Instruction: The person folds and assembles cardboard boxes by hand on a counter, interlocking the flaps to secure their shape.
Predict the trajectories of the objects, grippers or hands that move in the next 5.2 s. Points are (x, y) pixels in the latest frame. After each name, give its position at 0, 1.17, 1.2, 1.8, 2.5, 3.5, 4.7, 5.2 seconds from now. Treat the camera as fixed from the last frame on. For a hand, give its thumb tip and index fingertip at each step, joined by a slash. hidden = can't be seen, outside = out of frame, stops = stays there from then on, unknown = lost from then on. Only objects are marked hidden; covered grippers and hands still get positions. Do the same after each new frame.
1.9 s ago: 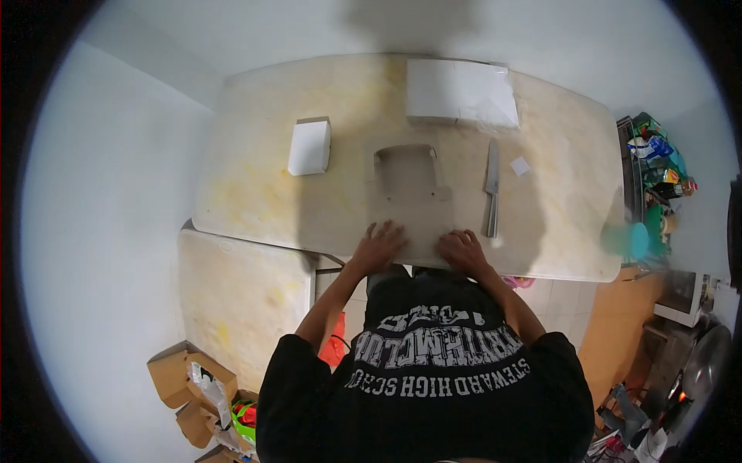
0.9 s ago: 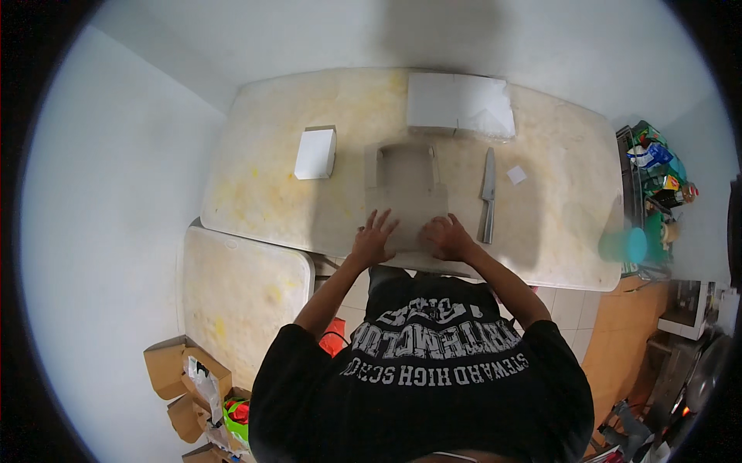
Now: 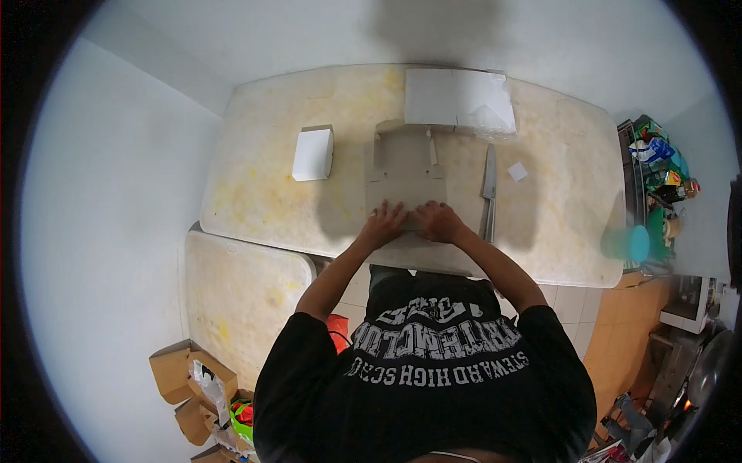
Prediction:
partly folded white and gray cardboard box: (406, 183) (418, 176) (421, 180) (427, 192) (429, 189) (425, 213) (421, 206) (423, 212)
left hand: (402, 228)/(405, 209) (389, 212)/(393, 205) (390, 210)/(395, 202) (389, 233)/(396, 224) (403, 229)/(398, 221) (380, 197)/(384, 193) (369, 201)/(372, 196) (390, 202)/(388, 187)
right hand: (423, 231)/(414, 212) (417, 221)/(416, 215) (412, 225)/(411, 218) (431, 226)/(420, 220) (418, 222)/(416, 211) (410, 196)/(404, 190) (400, 179)/(403, 171) (415, 188)/(408, 166)

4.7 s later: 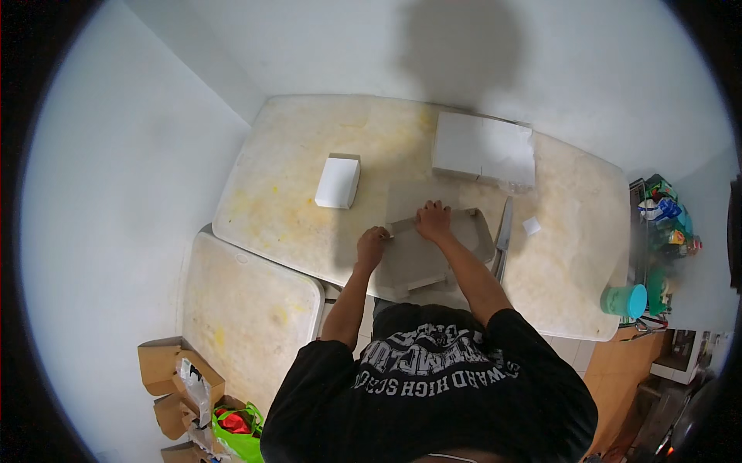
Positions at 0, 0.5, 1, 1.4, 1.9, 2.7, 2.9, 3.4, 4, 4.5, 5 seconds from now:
partly folded white and gray cardboard box: (432, 248) (434, 254) (440, 257) (437, 260) (429, 252) (422, 239) (427, 237) (431, 242) (432, 247) (426, 251) (416, 251)
left hand: (383, 236)/(387, 232) (404, 241)/(404, 226) (423, 256)/(421, 227) (423, 256)/(421, 227) (400, 235)/(398, 224) (385, 256)/(389, 243) (381, 241)/(393, 245) (406, 247)/(408, 255) (409, 258)/(408, 262) (395, 248)/(388, 234) (424, 286)/(438, 277)
right hand: (416, 219)/(420, 212) (429, 229)/(425, 207) (438, 226)/(436, 220) (438, 262)/(437, 239) (430, 260)/(429, 240) (458, 250)/(456, 231) (450, 256)/(458, 234) (439, 263)/(462, 230) (449, 269)/(452, 240) (456, 274)/(458, 253) (445, 284)/(445, 274)

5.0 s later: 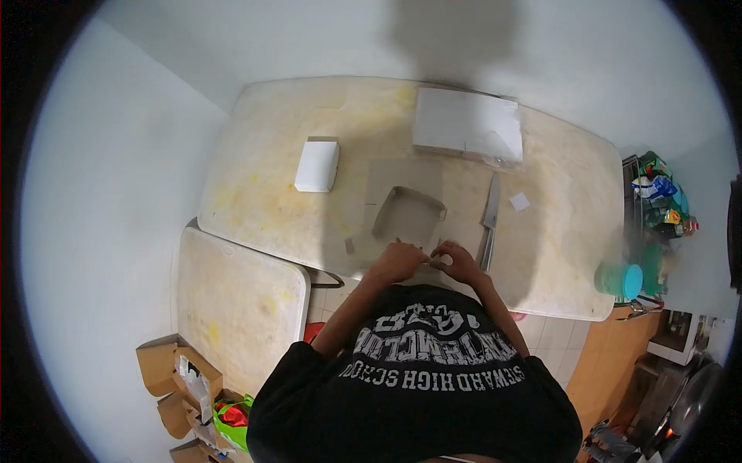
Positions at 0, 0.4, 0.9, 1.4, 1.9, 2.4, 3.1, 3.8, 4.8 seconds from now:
partly folded white and gray cardboard box: (402, 231) (407, 212) (407, 208) (403, 213) (406, 217) (406, 222) (405, 227) (408, 232) (418, 216)
left hand: (412, 266)/(425, 257) (389, 225)/(401, 227) (389, 217)/(395, 217) (385, 219)/(390, 217) (390, 224)/(392, 225) (397, 222)/(393, 217) (393, 226)/(393, 223) (398, 237)/(401, 231) (415, 228)/(411, 219)
right hand: (433, 264)/(433, 254) (415, 245)/(414, 239) (413, 227)/(412, 223) (415, 224)/(414, 221) (420, 231)/(417, 225) (422, 220)/(416, 216) (419, 218)/(415, 215) (416, 230)/(408, 221) (426, 228)/(423, 213)

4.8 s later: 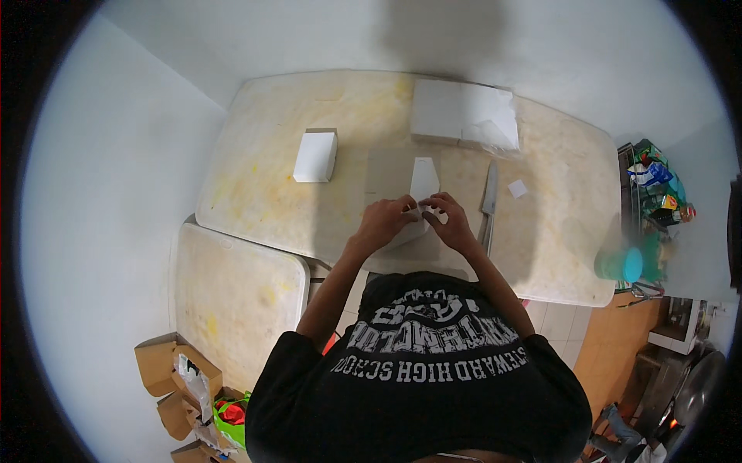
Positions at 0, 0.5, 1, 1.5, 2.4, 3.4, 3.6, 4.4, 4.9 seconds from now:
partly folded white and gray cardboard box: (417, 203) (420, 210) (419, 217) (419, 210) (413, 213) (409, 219) (404, 224) (408, 233) (407, 230)
left hand: (414, 214)/(410, 206) (404, 221)/(401, 210) (410, 227)/(408, 221) (411, 225)/(405, 222) (411, 223)/(411, 215) (401, 231)/(399, 231) (405, 230)/(404, 236) (410, 246)/(410, 236) (413, 240)/(412, 242)
right hand: (425, 215)/(422, 200) (428, 211)/(428, 203) (429, 210)/(431, 205) (425, 213)/(428, 210) (421, 222)/(421, 218) (412, 231)/(415, 224) (412, 231)/(412, 224) (426, 247)/(424, 243) (427, 247)/(423, 241)

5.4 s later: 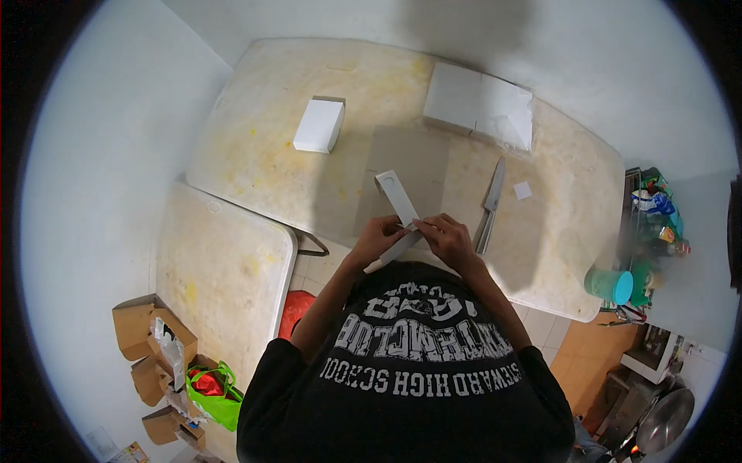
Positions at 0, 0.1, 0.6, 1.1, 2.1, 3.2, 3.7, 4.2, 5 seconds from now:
partly folded white and gray cardboard box: (403, 218) (404, 219) (407, 218) (404, 215) (405, 212) (421, 205) (419, 206) (429, 197) (423, 200)
left hand: (406, 230)/(408, 223) (405, 229)/(407, 222) (408, 233)/(409, 227) (406, 230)/(409, 225) (408, 219)/(412, 210) (424, 213)/(428, 210) (410, 211)/(419, 195) (408, 216)/(406, 204) (400, 204)/(402, 202)
right hand: (426, 234)/(417, 221) (426, 233)/(419, 221) (425, 236)/(425, 230) (425, 230)/(423, 224) (418, 236)/(416, 210) (424, 223)/(440, 191) (423, 223)/(428, 209) (441, 197)/(448, 196) (423, 204)/(421, 196)

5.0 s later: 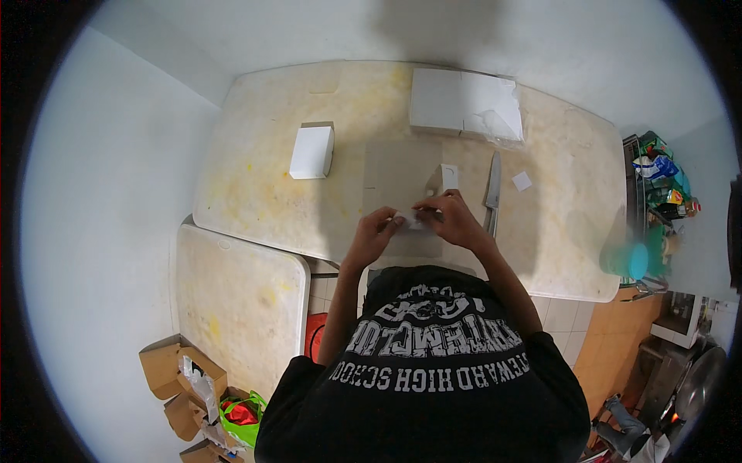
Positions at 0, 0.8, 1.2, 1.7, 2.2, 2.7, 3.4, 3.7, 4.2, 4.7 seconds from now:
partly folded white and gray cardboard box: (422, 210) (424, 212) (420, 211) (423, 218) (424, 219) (424, 219) (424, 224) (427, 226) (425, 230) (421, 229)
left hand: (400, 218)/(401, 215) (398, 210)/(400, 212) (398, 209)/(397, 208) (406, 215)/(409, 210) (403, 227)/(408, 221) (389, 236)/(395, 231) (410, 231)/(412, 228) (412, 236)/(416, 232) (406, 241)/(411, 234) (407, 240)/(410, 234)
right hand: (422, 213)/(419, 206) (428, 212)/(422, 204) (423, 215)/(420, 208) (423, 222)/(417, 214) (420, 229)/(417, 222) (403, 251)/(400, 241) (423, 236)/(423, 227) (425, 241)/(426, 232) (420, 243)/(420, 235) (423, 244)/(426, 239)

